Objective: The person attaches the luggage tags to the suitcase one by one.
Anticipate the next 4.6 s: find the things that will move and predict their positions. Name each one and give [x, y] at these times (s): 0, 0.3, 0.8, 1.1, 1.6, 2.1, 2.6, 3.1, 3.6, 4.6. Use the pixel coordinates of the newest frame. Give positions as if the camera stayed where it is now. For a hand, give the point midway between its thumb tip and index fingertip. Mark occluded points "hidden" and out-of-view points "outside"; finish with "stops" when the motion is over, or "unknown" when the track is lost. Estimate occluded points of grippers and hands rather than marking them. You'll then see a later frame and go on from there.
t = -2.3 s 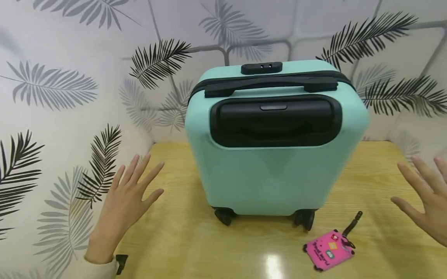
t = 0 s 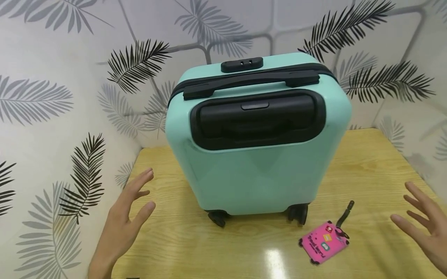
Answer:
pink luggage tag with black strap: [324, 243] [324, 243] [324, 243] [324, 243] [324, 243] [321, 243] [321, 245] [323, 243] [323, 227] [331, 227]
left hand: [160, 184] [165, 186] [180, 194] [182, 193] [186, 191] [197, 195] [212, 196] [226, 196] [231, 195] [235, 194]
right hand: [388, 193] [382, 200] [362, 203] [348, 206] [334, 214] [323, 220] [324, 222] [323, 215] [327, 206] [335, 202]

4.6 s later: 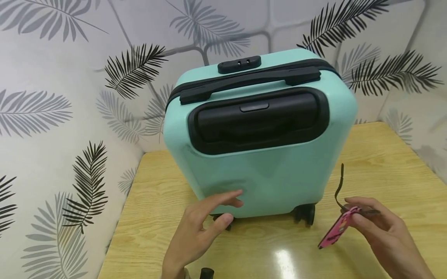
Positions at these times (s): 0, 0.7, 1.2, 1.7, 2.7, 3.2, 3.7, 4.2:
pink luggage tag with black strap: [338, 228] [342, 233] [337, 238] [328, 236] [316, 223] [316, 214] [315, 198] [315, 180]
left hand: [237, 198] [242, 198] [255, 199] [272, 195] [287, 174] [283, 166] [279, 150] [274, 131]
right hand: [341, 201] [341, 199] [336, 202] [325, 199] [312, 182] [310, 174] [312, 157] [312, 136]

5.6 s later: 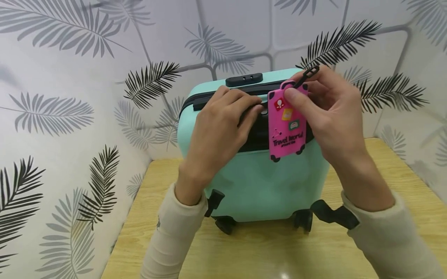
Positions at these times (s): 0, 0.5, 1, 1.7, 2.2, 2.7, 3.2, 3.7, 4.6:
pink luggage tag with black strap: [287, 122] [280, 124] [280, 128] [279, 130] [279, 132] [277, 133] [275, 133] [275, 135] [268, 139]
left hand: [259, 109] [254, 107] [254, 107] [244, 88] [253, 91] [251, 88] [250, 87] [244, 85] [243, 79]
right hand: [284, 91] [278, 95] [276, 101] [276, 104] [275, 106] [274, 107] [272, 109] [271, 110] [270, 113]

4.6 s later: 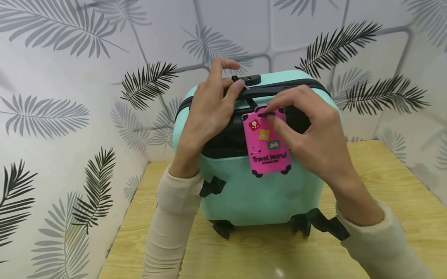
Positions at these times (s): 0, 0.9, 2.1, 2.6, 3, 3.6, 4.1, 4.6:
pink luggage tag with black strap: [266, 143] [260, 139] [257, 131] [256, 130] [254, 133] [257, 133] [255, 130] [254, 129]
left hand: [240, 81] [239, 84] [242, 83] [244, 83] [244, 84] [245, 87] [245, 92] [249, 93]
right hand: [268, 116] [261, 106] [258, 96] [253, 95] [249, 95] [251, 92] [252, 85] [253, 86]

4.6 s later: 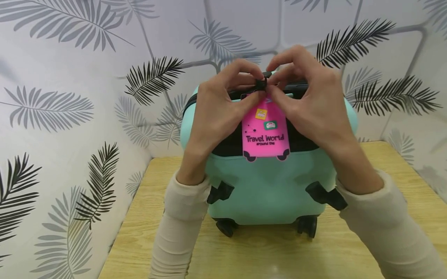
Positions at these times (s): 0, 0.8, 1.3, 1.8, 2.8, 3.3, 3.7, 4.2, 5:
left hand: [261, 90] [261, 91] [260, 92] [260, 90] [261, 90] [261, 91] [260, 93] [261, 98] [263, 99]
right hand: [266, 83] [265, 87] [264, 90] [265, 90] [269, 88] [267, 95] [265, 98] [264, 97] [268, 91]

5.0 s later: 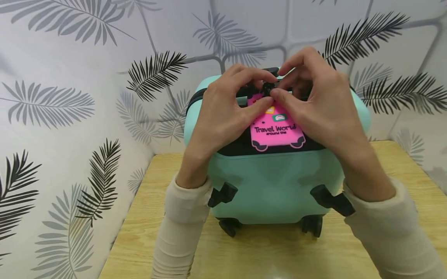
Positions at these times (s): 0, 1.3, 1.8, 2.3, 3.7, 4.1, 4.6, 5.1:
left hand: [271, 96] [266, 95] [268, 94] [269, 92] [269, 93] [263, 88] [254, 93] [204, 108]
right hand: [276, 87] [265, 80] [267, 75] [269, 73] [280, 62] [275, 67] [295, 71] [371, 73]

